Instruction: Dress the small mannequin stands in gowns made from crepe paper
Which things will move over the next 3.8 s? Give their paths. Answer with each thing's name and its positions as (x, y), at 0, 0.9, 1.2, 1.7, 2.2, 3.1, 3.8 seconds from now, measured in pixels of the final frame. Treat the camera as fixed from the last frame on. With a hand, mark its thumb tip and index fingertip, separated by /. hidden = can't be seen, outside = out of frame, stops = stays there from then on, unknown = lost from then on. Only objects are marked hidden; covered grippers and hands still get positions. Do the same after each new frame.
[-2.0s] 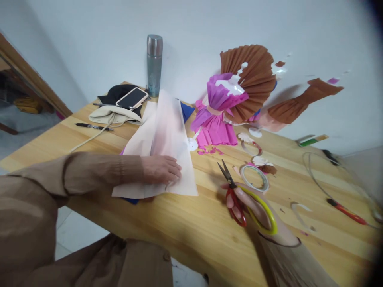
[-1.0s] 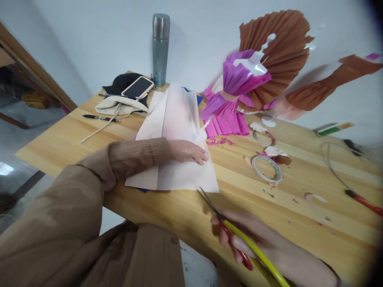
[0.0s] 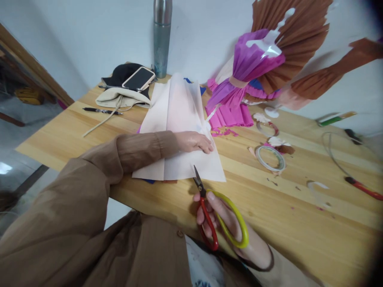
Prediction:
scissors with red and yellow handles: (209, 206) (204, 202) stops
right hand: (207, 190)/(194, 200) (200, 184)/(191, 196) stops

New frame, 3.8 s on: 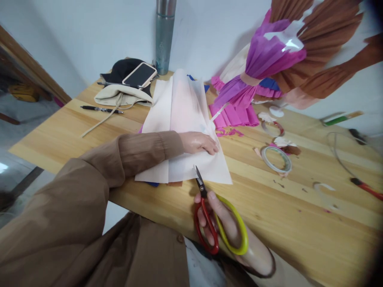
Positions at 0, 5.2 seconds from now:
scissors with red and yellow handles: (211, 208) (207, 188)
left hand: (207, 150)/(213, 158) (208, 146)/(220, 151)
right hand: (208, 189)/(194, 202) (206, 167)/(189, 189)

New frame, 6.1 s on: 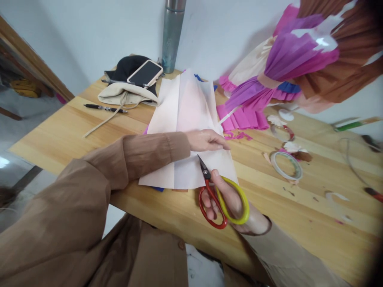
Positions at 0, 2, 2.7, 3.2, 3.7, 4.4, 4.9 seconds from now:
scissors with red and yellow handles: (215, 189) (218, 179) (224, 187) (264, 187) (270, 186) (254, 171) (255, 171)
pale pink crepe paper sheet: (187, 131) (186, 133) (186, 134) (186, 138) (177, 149) (182, 149) (182, 150)
left hand: (219, 147)/(230, 152) (194, 142)/(207, 143) (196, 140)/(206, 142) (192, 146)/(203, 146) (188, 151)/(196, 156) (206, 151)/(212, 158) (206, 151)/(212, 158)
right hand: (209, 164)/(207, 205) (214, 157)/(197, 175) (217, 163)/(206, 187) (245, 189)/(242, 185) (250, 191)/(253, 189) (241, 178)/(240, 180) (246, 177)/(249, 172)

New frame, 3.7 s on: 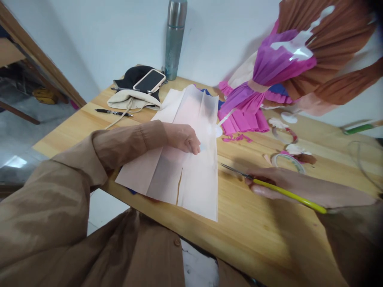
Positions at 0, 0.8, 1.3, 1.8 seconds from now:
scissors with red and yellow handles: (266, 185) (251, 170) stops
left hand: (188, 151)/(195, 156) (205, 151)/(211, 158) (205, 151)/(211, 158) (207, 155)/(211, 158)
right hand: (246, 189)/(252, 189) (237, 176)/(238, 180) (242, 175)/(246, 171) (239, 177)/(237, 181)

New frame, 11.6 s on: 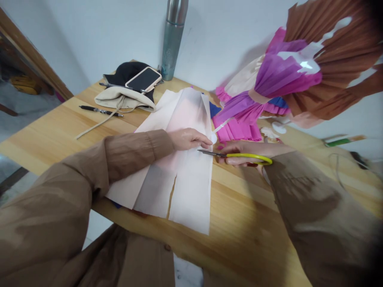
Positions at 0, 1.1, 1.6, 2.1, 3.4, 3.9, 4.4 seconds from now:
scissors with red and yellow handles: (233, 156) (233, 156) (230, 156) (231, 156) (225, 155) (225, 154) hidden
right hand: (224, 163)/(221, 164) (224, 164)/(220, 164) (224, 163)/(219, 165) (225, 163)/(219, 165) (218, 166)/(212, 162) (215, 165)/(216, 164) unknown

